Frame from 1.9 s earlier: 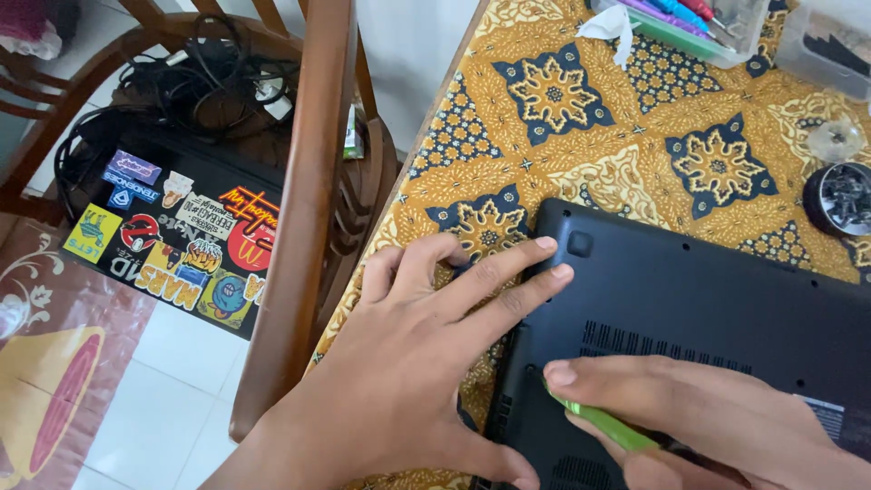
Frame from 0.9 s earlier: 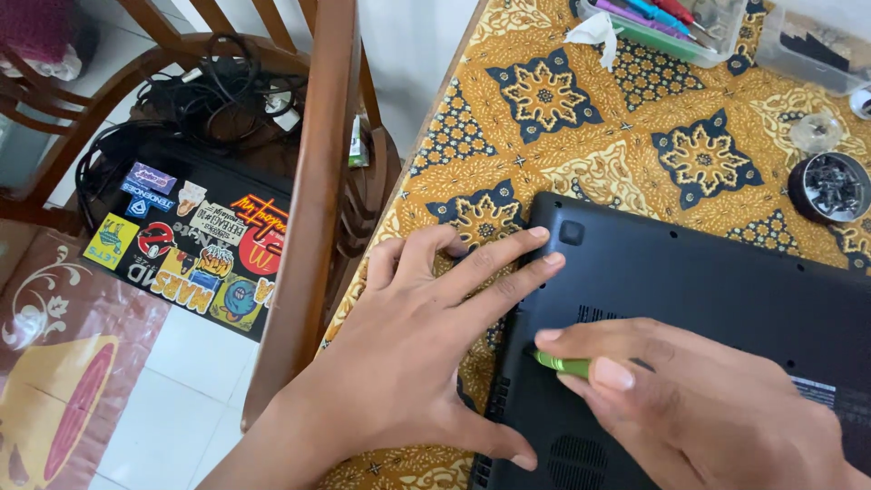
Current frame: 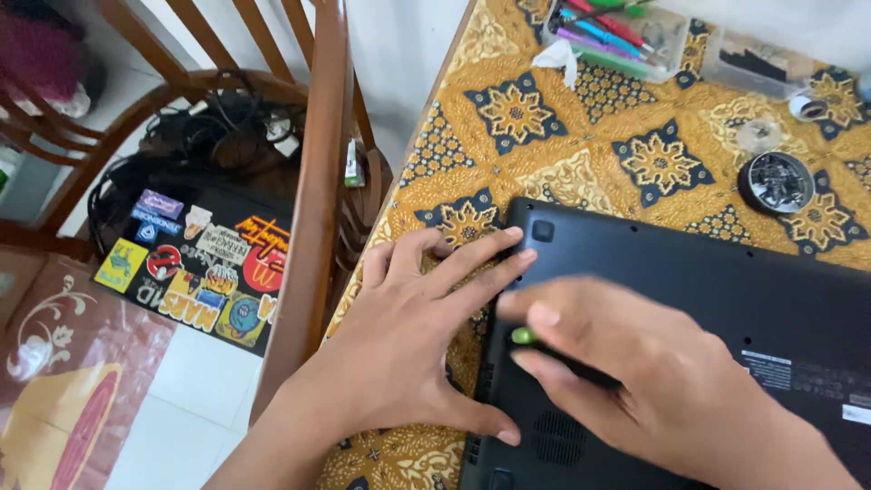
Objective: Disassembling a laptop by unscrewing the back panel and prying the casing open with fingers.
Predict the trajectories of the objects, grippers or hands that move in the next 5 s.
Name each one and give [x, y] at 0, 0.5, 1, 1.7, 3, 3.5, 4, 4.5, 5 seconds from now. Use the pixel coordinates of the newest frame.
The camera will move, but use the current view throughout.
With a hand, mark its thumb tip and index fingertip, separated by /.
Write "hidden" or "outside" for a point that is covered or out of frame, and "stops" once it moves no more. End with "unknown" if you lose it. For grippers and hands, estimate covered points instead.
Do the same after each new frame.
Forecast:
green precision screwdriver: [525, 335] [528, 328] [534, 341] [527, 341] [535, 333] [543, 337] [864, 453] [847, 457] [860, 447]
left hand: [516, 446]/[532, 255] [515, 446]/[532, 259] [515, 446]/[531, 261] [515, 448]/[531, 262] [518, 450]/[532, 264] [519, 447]/[537, 263] [521, 421]/[540, 259] [517, 406]/[537, 255] [535, 409]/[542, 259]
right hand: [526, 362]/[525, 322] [517, 354]/[544, 324] [541, 359]/[539, 317] [522, 365]/[533, 334] [537, 364]/[540, 297] [539, 355]/[561, 314] [814, 457]/outside [784, 473]/outside [815, 459]/outside

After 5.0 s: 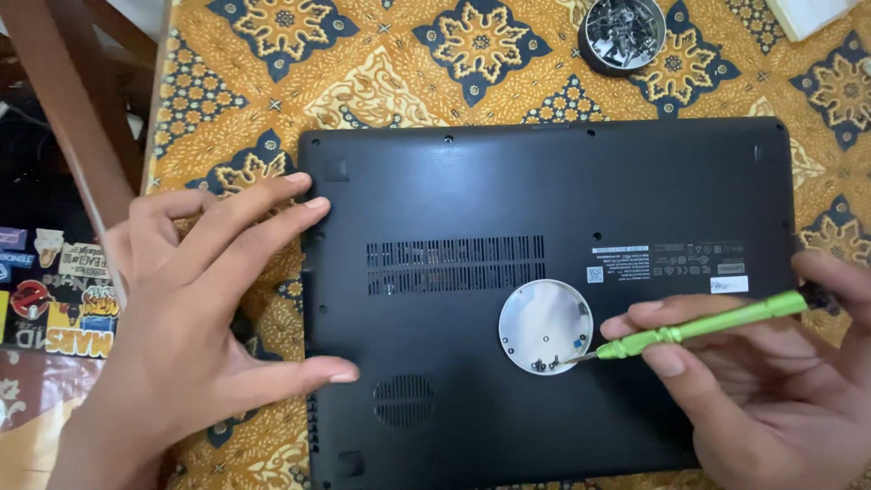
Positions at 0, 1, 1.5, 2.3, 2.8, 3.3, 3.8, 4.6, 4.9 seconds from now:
green precision screwdriver: [701, 327] [833, 423] [719, 398] [696, 406] [712, 406] [692, 403] [698, 405] [703, 408] [719, 404]
left hand: [363, 380]/[322, 210] [669, 486]/[655, 457] [658, 379]/[634, 372] [563, 410]/[589, 297] [547, 383]/[552, 284] [540, 376]/[546, 282] [542, 375]/[549, 283] [564, 383]/[602, 369] [562, 397]/[605, 373]
right hand: [663, 348]/[771, 254] [776, 420]/[754, 378] [722, 420]/[719, 387] [689, 423]/[739, 409] [729, 457]/[696, 389] [729, 406]/[633, 362] [735, 419]/[640, 373] [744, 421]/[647, 371] [766, 410]/[658, 374]

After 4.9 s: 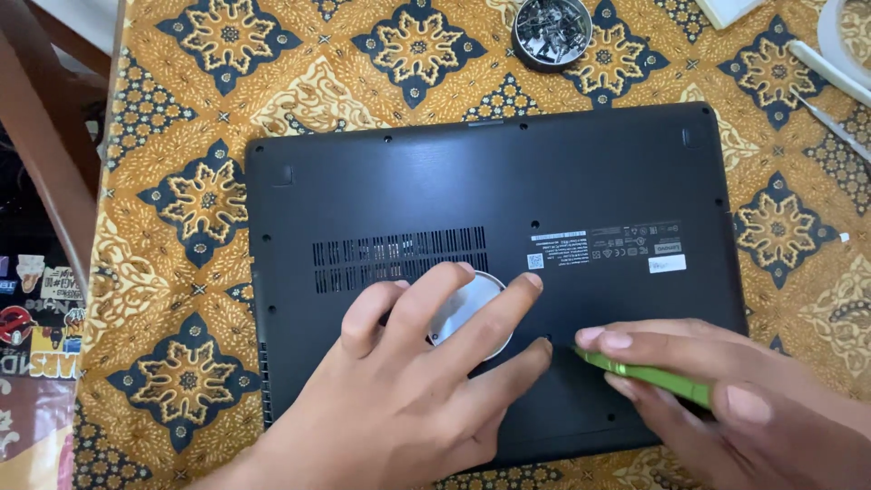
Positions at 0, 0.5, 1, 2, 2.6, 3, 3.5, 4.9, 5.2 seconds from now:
green precision screwdriver: [656, 378] [652, 383] [648, 381] [629, 408] [604, 365] [622, 360] [613, 363] [615, 357] [612, 371]
left hand: [499, 379]/[534, 351] [505, 385]/[531, 360] [492, 387]/[535, 341] [496, 395]/[524, 344] [500, 396]/[520, 344] [491, 405]/[485, 294] [470, 392]/[461, 266] [462, 382]/[454, 301] [462, 381]/[455, 295]
right hand: [695, 380]/[602, 354] [698, 377]/[599, 346] [677, 384]/[598, 348] [637, 423]/[576, 363] [613, 390]/[605, 352] [600, 363]/[642, 352] [600, 370]/[625, 344] [630, 353]/[588, 342] [575, 365]/[638, 354]

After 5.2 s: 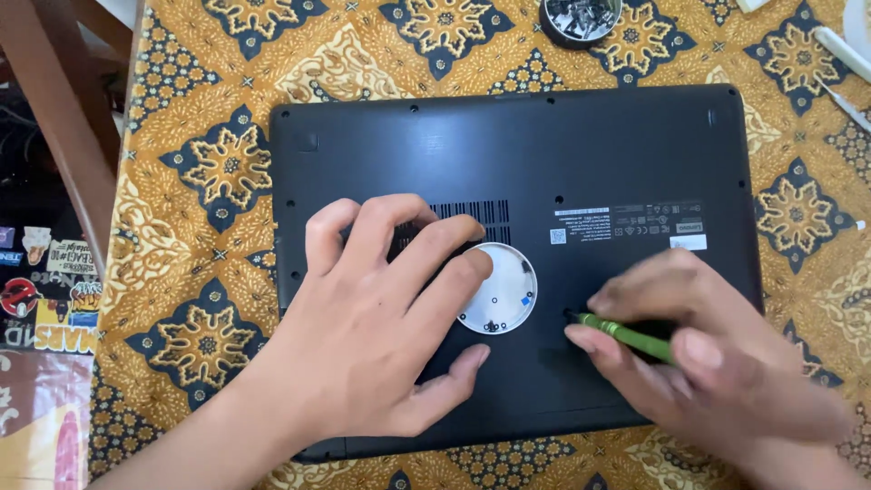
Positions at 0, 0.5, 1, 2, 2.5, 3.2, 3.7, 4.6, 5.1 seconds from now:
green precision screwdriver: [636, 340] [653, 333] [641, 342] [633, 339] [632, 356] [690, 330] [635, 323] [663, 315] [688, 339]
round silver lid holding screws: [494, 289] [494, 289] [494, 289] [494, 289] [494, 289] [488, 305] [487, 309] [497, 300] [497, 300]
left hand: [480, 353]/[476, 266] [482, 348]/[479, 262] [478, 349]/[474, 266] [474, 355]/[473, 274] [477, 353]/[476, 270] [487, 364]/[476, 267] [480, 348]/[486, 268] [495, 335]/[499, 344] [524, 346]/[515, 342]
right hand: [594, 339]/[669, 318] [617, 333]/[613, 309] [659, 338]/[614, 324] [587, 340]/[647, 312] [651, 359]/[580, 339] [632, 335]/[790, 246] [589, 340]/[710, 263] [621, 314]/[742, 241] [639, 336]/[798, 279]

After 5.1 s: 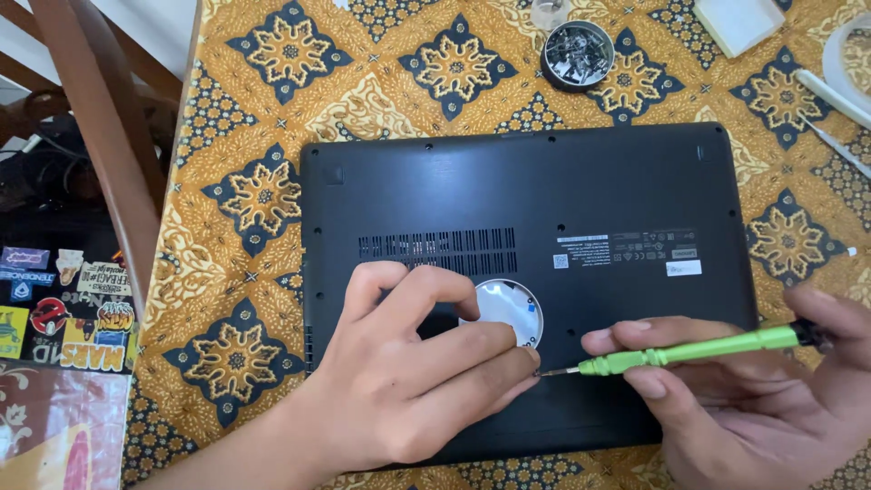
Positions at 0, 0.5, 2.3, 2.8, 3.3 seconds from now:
green precision screwdriver: [687, 353] [701, 366] hidden hidden [611, 409]
left hand: [537, 357]/[529, 353] [537, 368]/[531, 357] [530, 341]/[536, 338] [536, 294]/[539, 291] [555, 319]/[558, 318]
right hand: [643, 351]/[783, 297] [645, 361]/[639, 356] unknown

